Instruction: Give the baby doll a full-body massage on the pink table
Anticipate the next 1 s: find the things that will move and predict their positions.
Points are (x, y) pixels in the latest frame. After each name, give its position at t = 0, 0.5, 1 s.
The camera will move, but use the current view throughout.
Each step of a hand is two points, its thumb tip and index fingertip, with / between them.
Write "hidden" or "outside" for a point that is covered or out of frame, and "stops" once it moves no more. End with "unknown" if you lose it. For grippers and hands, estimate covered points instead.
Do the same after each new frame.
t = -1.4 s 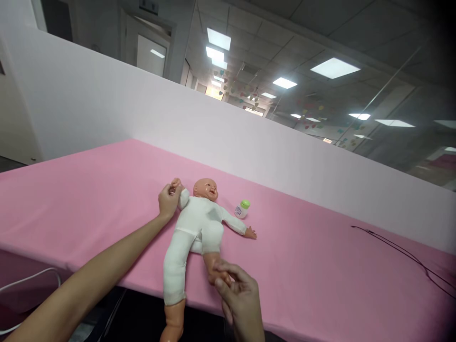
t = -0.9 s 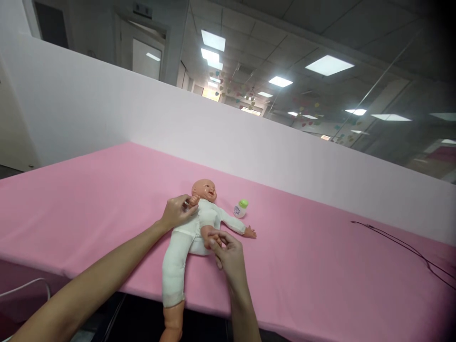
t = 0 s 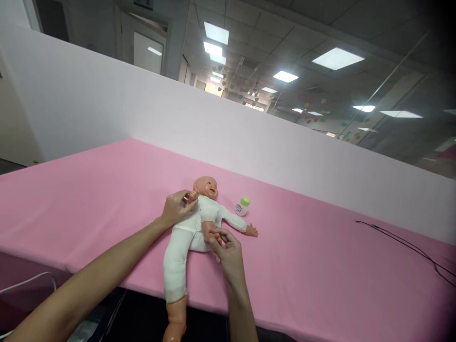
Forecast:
left hand: (197, 200)/(192, 199) (163, 182)/(154, 176) (172, 189)/(161, 179)
right hand: (208, 235)/(211, 234) (207, 327)/(208, 309) (220, 316)/(211, 312)

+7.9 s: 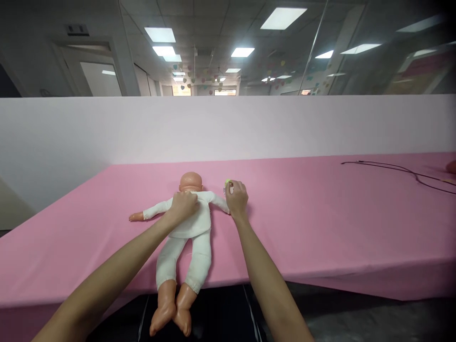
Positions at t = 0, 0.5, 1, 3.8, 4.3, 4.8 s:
left hand: (199, 201)/(197, 205) (227, 169)/(231, 178) (214, 181)/(228, 184) unknown
right hand: (230, 184)/(227, 185) (230, 191)/(228, 181) (210, 188)/(211, 175) unknown

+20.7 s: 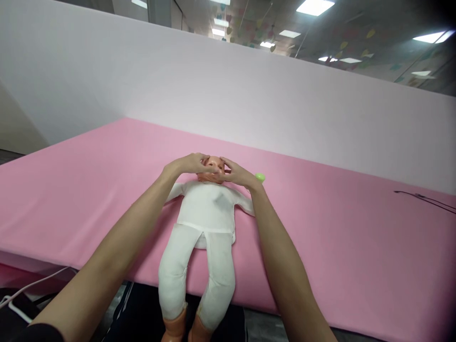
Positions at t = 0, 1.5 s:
left hand: (217, 171)/(208, 170) (214, 157)/(205, 171)

